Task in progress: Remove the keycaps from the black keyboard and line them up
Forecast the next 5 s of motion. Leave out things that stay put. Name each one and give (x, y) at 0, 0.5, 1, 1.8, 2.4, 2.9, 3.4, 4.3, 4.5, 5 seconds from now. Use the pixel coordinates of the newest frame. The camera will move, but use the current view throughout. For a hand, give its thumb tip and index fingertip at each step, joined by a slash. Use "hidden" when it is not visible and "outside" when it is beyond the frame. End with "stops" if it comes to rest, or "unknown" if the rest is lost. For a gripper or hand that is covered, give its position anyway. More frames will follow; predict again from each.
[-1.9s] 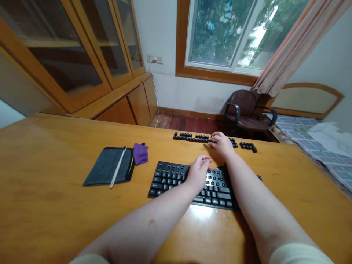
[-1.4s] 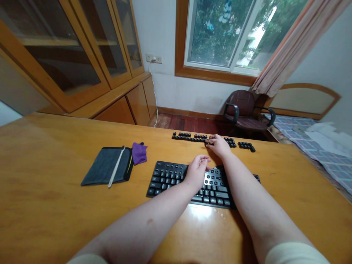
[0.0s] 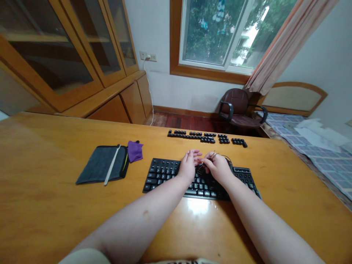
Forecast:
thin metal keycap puller: (209, 158) (203, 162) (213, 163) (209, 160) (212, 162) (217, 160) (213, 159) (213, 165) (213, 167) (206, 170)
black keycap: hidden hidden hidden hidden hidden (204, 169) (198, 165) (197, 166) (195, 166) (194, 160)
left hand: (191, 150)/(198, 152) (189, 149)/(197, 152) (209, 167)/(211, 162) (199, 199)/(200, 164) (199, 198)/(200, 163) (202, 185)/(201, 162) (196, 169)/(198, 164) (196, 165)/(198, 164) (195, 163)/(196, 162) (194, 161)/(193, 156)
right hand: (202, 160)/(204, 166) (194, 169)/(197, 172) (204, 166)/(207, 171) (202, 162)/(203, 170) (207, 161)/(206, 171) (217, 156)/(213, 162) (207, 161)/(205, 162) (204, 166)/(201, 166) (203, 172)/(200, 170) (200, 167)/(197, 160)

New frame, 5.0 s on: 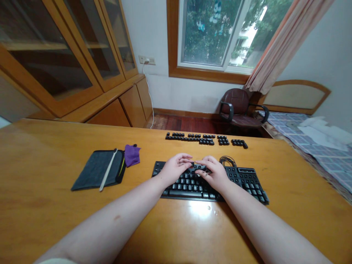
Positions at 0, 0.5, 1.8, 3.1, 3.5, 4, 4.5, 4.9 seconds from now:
thin metal keycap puller: (205, 173) (210, 161) (202, 141) (203, 157) (199, 160) (200, 169) (204, 165) (214, 157)
black keycap: (193, 164) (200, 157) (198, 143) stops
left hand: (191, 165)/(191, 159) (189, 160)/(188, 154) (187, 158)/(187, 154) (187, 159)/(190, 157) (190, 164)/(194, 160) (197, 183)/(201, 174) (198, 186)/(201, 173) (198, 179)/(199, 165)
right hand: (198, 171)/(195, 163) (202, 160)/(199, 156) (198, 143)/(199, 142) (200, 159)/(200, 165) (196, 164)/(195, 169) (192, 176)/(195, 177) (199, 163)/(201, 174) (208, 154)/(207, 162)

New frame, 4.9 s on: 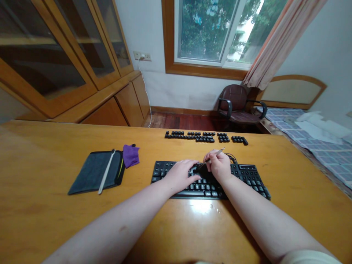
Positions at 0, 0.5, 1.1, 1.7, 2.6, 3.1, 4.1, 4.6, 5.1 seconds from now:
black keycap: (200, 166) (196, 164) (195, 164) (195, 164) (193, 160) (189, 157) (191, 146) (195, 140) (196, 140)
left hand: (200, 178)/(200, 164) (193, 166)/(194, 162) (194, 164)/(194, 160) (193, 164)/(196, 163) (194, 163)/(194, 157) (191, 160)/(189, 153) (187, 154)/(189, 152) stops
right hand: (210, 153)/(208, 160) (204, 157)/(204, 158) (205, 155)/(205, 157) (206, 157)/(205, 159) (206, 162)/(200, 163) (203, 159)/(197, 157) (192, 144)/(192, 144) (195, 141)/(195, 140) (195, 141)/(195, 139)

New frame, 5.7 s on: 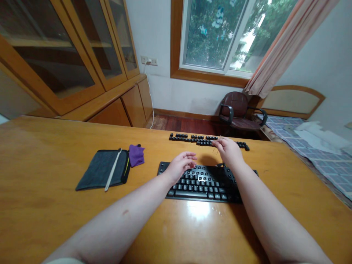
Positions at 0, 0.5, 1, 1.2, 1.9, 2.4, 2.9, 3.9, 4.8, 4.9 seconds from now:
thin metal keycap puller: (217, 145) (214, 145) (212, 146) (212, 146) (213, 147) (203, 160) (205, 167) (202, 166) (219, 159) (222, 158)
left hand: (193, 161)/(194, 156) (193, 161)/(194, 156) (193, 161)/(194, 156) (193, 160)/(194, 156) (192, 163)/(194, 159) (189, 164)/(194, 159) (190, 165)/(195, 161) (205, 197)/(204, 170) stops
right hand: (215, 141)/(213, 144) (210, 144)/(209, 144) (208, 146)/(207, 145) (208, 146)/(207, 145) (207, 153)/(207, 155) (198, 168)/(199, 169) (202, 175)/(199, 175) (199, 171)/(199, 174) (213, 164)/(214, 170) (215, 163)/(216, 169)

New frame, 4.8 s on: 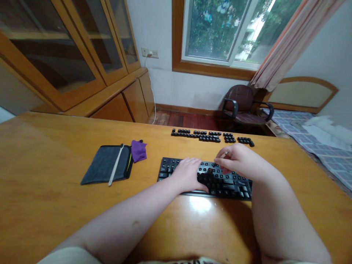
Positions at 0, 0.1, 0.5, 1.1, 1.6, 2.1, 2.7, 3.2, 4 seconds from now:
thin metal keycap puller: (223, 155) (225, 154) (219, 151) (211, 153) (211, 152) (211, 152) (212, 151) (209, 146) (211, 131)
black keycap: (214, 165) (216, 163) (210, 158) (200, 162) (199, 160) (197, 158) (199, 158) (193, 154) (203, 129)
left hand: (209, 192)/(205, 165) (209, 192)/(205, 163) (206, 172)/(205, 159) (202, 167)/(203, 160) (201, 165)/(201, 159) (201, 163)/(199, 156) (199, 157)/(199, 156) (193, 149)/(190, 151) (186, 145)/(190, 148)
right hand: (216, 160)/(217, 166) (218, 159)/(219, 165) (211, 155)/(213, 160) (204, 156)/(206, 161) (204, 152)/(207, 160) (205, 151)/(206, 157) (204, 155)/(205, 159) (205, 148)/(201, 148) (204, 132)/(203, 130)

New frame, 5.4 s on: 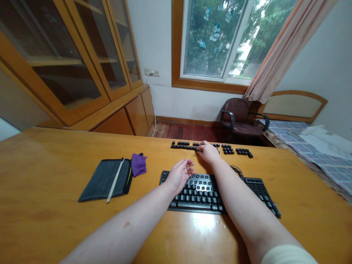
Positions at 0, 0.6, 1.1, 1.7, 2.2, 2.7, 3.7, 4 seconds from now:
thin metal keycap puller: (200, 150) (218, 140) (206, 161) (197, 166) (192, 176) (199, 176) (212, 165) (207, 167)
left hand: (187, 159)/(190, 162) (186, 161)/(189, 162) (194, 174)/(195, 169) (193, 197)/(192, 173) (194, 198)/(194, 178) (197, 199)/(196, 177) (196, 197)/(195, 175) (191, 186)/(191, 173)
right hand: (197, 151)/(197, 149) (210, 138)/(206, 146) (201, 159)/(200, 162) (193, 170)/(194, 174) (189, 182)/(189, 186) (194, 178)/(196, 186) (209, 161)/(205, 170) (203, 164)/(199, 171)

